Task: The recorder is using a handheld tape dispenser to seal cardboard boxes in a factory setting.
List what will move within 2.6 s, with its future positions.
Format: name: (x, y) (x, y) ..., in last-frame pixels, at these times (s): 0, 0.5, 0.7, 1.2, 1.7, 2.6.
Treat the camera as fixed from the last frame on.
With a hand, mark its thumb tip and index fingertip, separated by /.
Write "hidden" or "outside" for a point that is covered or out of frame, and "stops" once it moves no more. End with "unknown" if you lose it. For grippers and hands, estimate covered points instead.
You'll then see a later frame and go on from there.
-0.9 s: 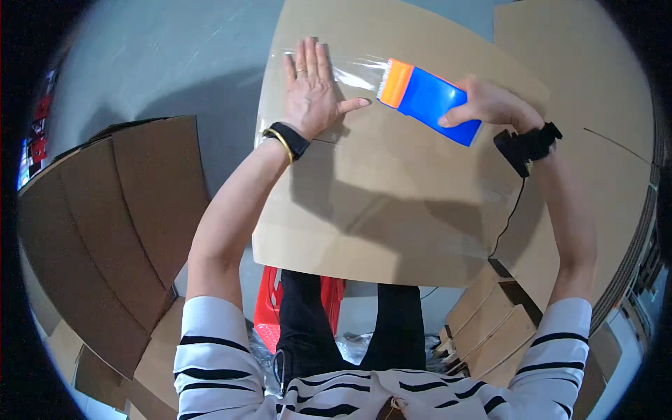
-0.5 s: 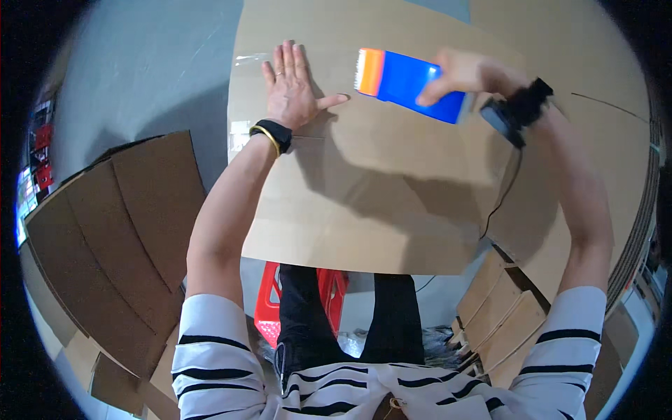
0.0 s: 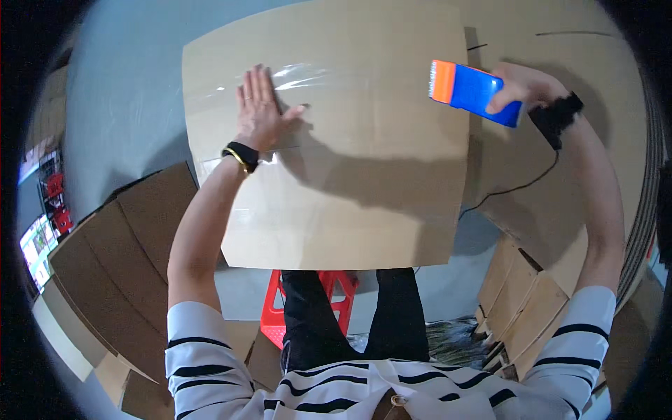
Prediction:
blue and orange tape dispenser: (475, 92) (474, 90) (518, 109) (511, 112) (509, 139) outside
large cardboard box: (331, 136) (355, 131) (365, 127) (374, 133) (348, 134) (306, 136)
left hand: (304, 107)/(260, 68) (440, 130)/(409, 60) (439, 129)/(436, 69) (427, 124)/(459, 94) (311, 80)/(292, 51) (283, 258)/(298, 246)
right hand: (494, 113)/(492, 101) (497, 107)/(497, 99) (528, 127)/(528, 118) (514, 128)/(520, 117) (511, 143)/(500, 142) outside

